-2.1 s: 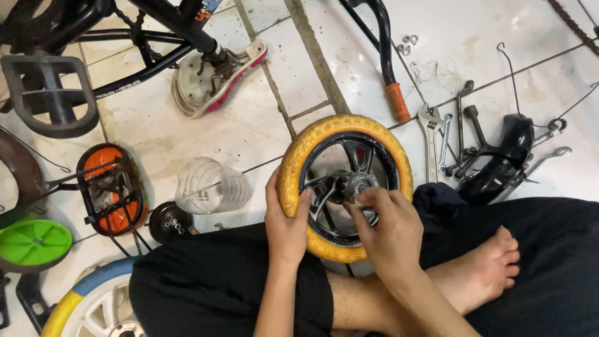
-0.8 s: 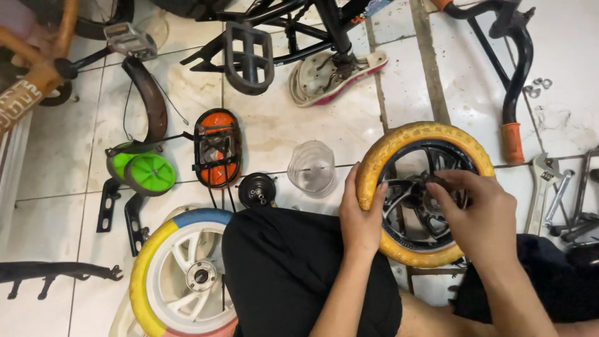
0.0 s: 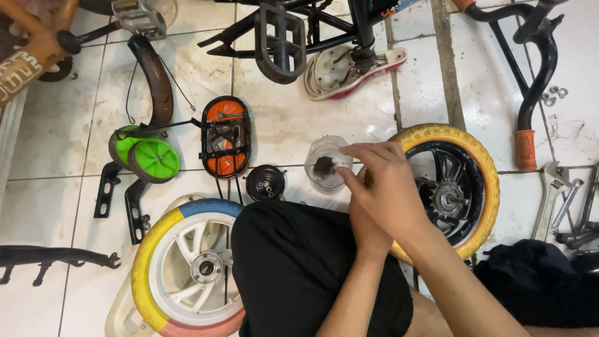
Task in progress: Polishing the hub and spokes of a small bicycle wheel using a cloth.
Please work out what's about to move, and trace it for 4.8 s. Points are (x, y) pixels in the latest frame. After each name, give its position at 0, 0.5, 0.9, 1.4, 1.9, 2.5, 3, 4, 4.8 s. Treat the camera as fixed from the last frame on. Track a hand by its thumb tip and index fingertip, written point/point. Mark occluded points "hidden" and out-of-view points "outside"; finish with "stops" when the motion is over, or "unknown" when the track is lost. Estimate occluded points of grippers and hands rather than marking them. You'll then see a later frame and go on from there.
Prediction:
small bicycle wheel with yellow tire: (434, 194) (438, 194) (444, 194) (447, 195) (446, 198) (441, 197) stops
dark navy cloth: (524, 265) (524, 265) (524, 265) (551, 230) (540, 203) (502, 198) (500, 238) (461, 258) (413, 233)
left hand: (394, 175)/(371, 163) (400, 186)/(376, 164) (404, 188)/(379, 166) (413, 182)/(379, 163) (411, 182)/(377, 164) (405, 182)/(373, 165) (406, 182)/(375, 166) (398, 179)/(372, 172) (368, 182)/(369, 172)
right hand: (344, 169)/(339, 152) (510, 204)/(517, 188) (514, 232)/(523, 218) (543, 227)/(557, 215) (525, 207)/(525, 186) (493, 213)/(496, 188) (495, 249)/(487, 232) (457, 266)/(445, 251) (413, 240)/(402, 222)

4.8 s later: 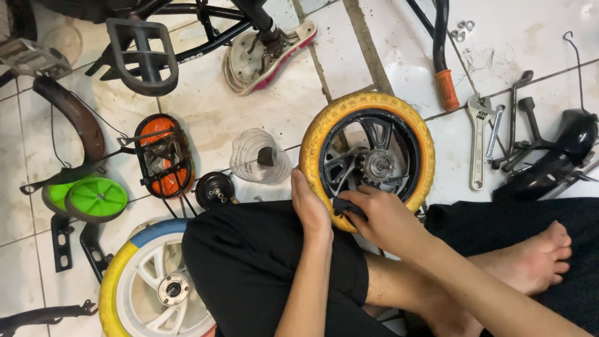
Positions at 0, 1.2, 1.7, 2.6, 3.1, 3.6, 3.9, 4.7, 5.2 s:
dark navy cloth: (346, 207) (327, 155) (347, 116) (407, 125) (420, 178) (427, 169) (406, 191) (412, 176) (405, 193)
left hand: (297, 168)/(301, 157) (301, 167)/(307, 161) (302, 167)/(310, 163) (305, 167)/(313, 164) (306, 167)/(314, 167) (309, 166)/(314, 164) (308, 164)/(313, 164) (309, 162)/(313, 164) (315, 159)/(313, 163)
right hand: (351, 213)/(339, 198) (330, 158)/(333, 145) (351, 125)/(357, 107) (406, 134)/(413, 119) (420, 188)/(424, 173) (427, 180)/(427, 165) (416, 206)/(409, 186) (426, 187)/(415, 174) (422, 200)/(406, 189)

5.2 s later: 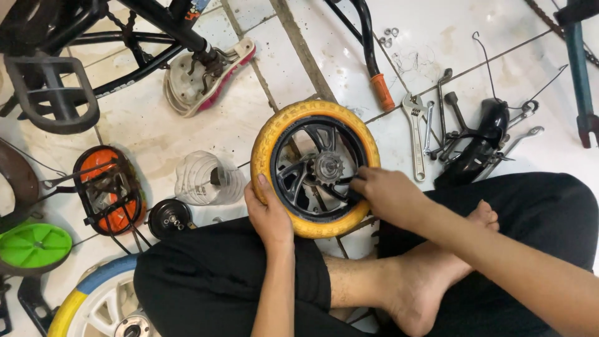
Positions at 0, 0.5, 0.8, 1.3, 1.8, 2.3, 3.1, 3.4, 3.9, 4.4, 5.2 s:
small bicycle wheel with yellow tire: (316, 168) (317, 169) (317, 170) (318, 168) (316, 167) (320, 165) (324, 154) (326, 157) (319, 161) (318, 159) (322, 170)
dark navy cloth: (356, 191) (354, 199) (356, 196) (355, 192) (358, 185) (368, 181) (362, 177) (356, 195) (367, 172) (360, 194) (369, 186)
left hand: (261, 170)/(263, 173) (262, 169)/(264, 174) (262, 170)/(264, 174) (264, 168)/(264, 174) (277, 168)/(261, 174) (289, 173)/(259, 169) (296, 178)/(267, 169) (295, 184)/(267, 171) (289, 184)/(264, 173) (285, 180)/(260, 172) (290, 188)/(265, 176)
right hand: (371, 196)/(356, 188) (367, 206)/(354, 194) (369, 205)/(357, 188) (367, 195)/(356, 185) (367, 193)/(358, 178) (369, 193)/(365, 173) (365, 188)/(361, 167) (360, 202)/(352, 189) (374, 183)/(371, 165) (365, 204)/(360, 193) (375, 197)/(374, 188)

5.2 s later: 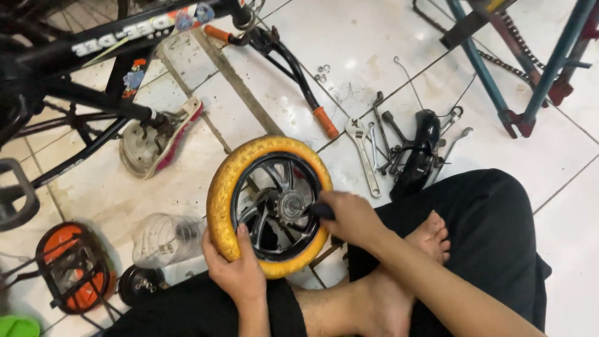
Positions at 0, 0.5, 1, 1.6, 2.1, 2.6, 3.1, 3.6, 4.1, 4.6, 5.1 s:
small bicycle wheel with yellow tire: (271, 206) (271, 203) (272, 203) (262, 196) (264, 197) (268, 197) (266, 198) (262, 203) (255, 200) (255, 202) (266, 201)
dark navy cloth: (321, 211) (318, 241) (317, 229) (299, 235) (278, 255) (273, 253) (263, 243) (267, 225) (270, 213) (266, 252) (273, 247)
left hand: (242, 230)/(217, 222) (241, 220)/(212, 220) (241, 220)/(216, 220) (241, 224)/(211, 222) (215, 246)/(218, 224) (215, 241)/(223, 223) (222, 238)/(224, 224) (219, 239)/(220, 228) (221, 239)/(218, 224) (215, 237)/(214, 223) (225, 239)/(222, 223)
right hand: (329, 220)/(326, 211) (320, 254)/(308, 239) (320, 241)/(313, 228) (295, 243)/(296, 234) (271, 257)/(270, 253) (265, 260)/(267, 252) (267, 257)/(263, 231) (274, 232)/(272, 217) (270, 220)/(273, 203) (267, 263)/(255, 245) (283, 269)/(265, 234)

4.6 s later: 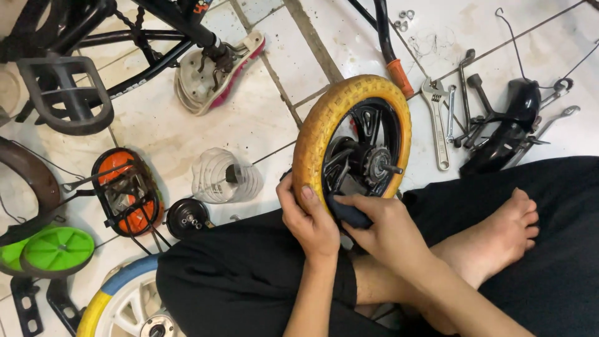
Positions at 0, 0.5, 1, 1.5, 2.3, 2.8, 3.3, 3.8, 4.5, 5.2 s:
small bicycle wheel with yellow tire: (353, 153) (363, 154) (363, 154) (361, 153) (365, 152) (370, 151) (368, 150) (372, 154) (366, 151) (369, 159)
dark navy cloth: (348, 213) (351, 209) (355, 189) (345, 213) (346, 213) (364, 179) (354, 198) (365, 216) (345, 206) (357, 236)
left hand: (304, 186)/(299, 171) (314, 191)/(307, 173) (313, 187)/(307, 171) (311, 188)/(303, 171) (316, 187)/(305, 169) (323, 186)/(311, 167) (324, 186)/(311, 166) (326, 187)/(312, 168) (315, 185)/(304, 165) (310, 193)/(305, 173)
right hand: (348, 224)/(337, 203) (358, 234)/(344, 193) (372, 210)/(357, 179) (355, 235)/(343, 206) (354, 231)/(346, 194) (379, 198)/(376, 166) (365, 213)/(355, 177) (370, 227)/(354, 211) (358, 230)/(342, 198) (346, 215)/(335, 217)

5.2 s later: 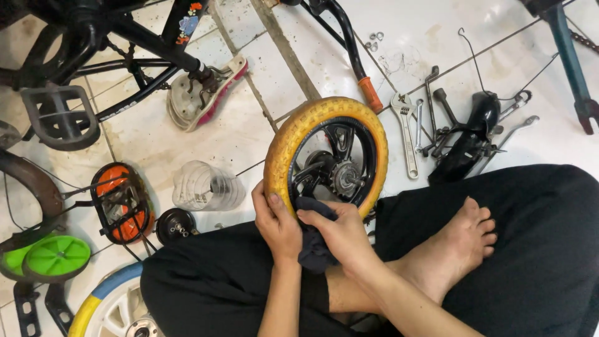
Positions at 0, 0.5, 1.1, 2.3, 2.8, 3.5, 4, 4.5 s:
small bicycle wheel with yellow tire: (327, 167) (334, 168) (333, 174) (326, 172) (323, 171) (329, 178) (344, 164) (355, 172)
dark navy cloth: (315, 234) (311, 202) (312, 225) (312, 228) (308, 220) (382, 190) (384, 171) (398, 169)
left hand: (274, 196)/(272, 179) (276, 206)/(271, 183) (271, 211)/(270, 184) (274, 199)/(268, 185) (279, 198)/(266, 183) (300, 196)/(273, 188) (314, 155)/(285, 143) (321, 153)/(297, 141)
right hand: (305, 215)/(298, 217) (306, 217)/(304, 183) (320, 246)/(301, 209) (317, 251)/(305, 212) (316, 240)/(307, 202) (383, 193)/(375, 166) (388, 175)/(371, 150) (398, 175)/(389, 155)

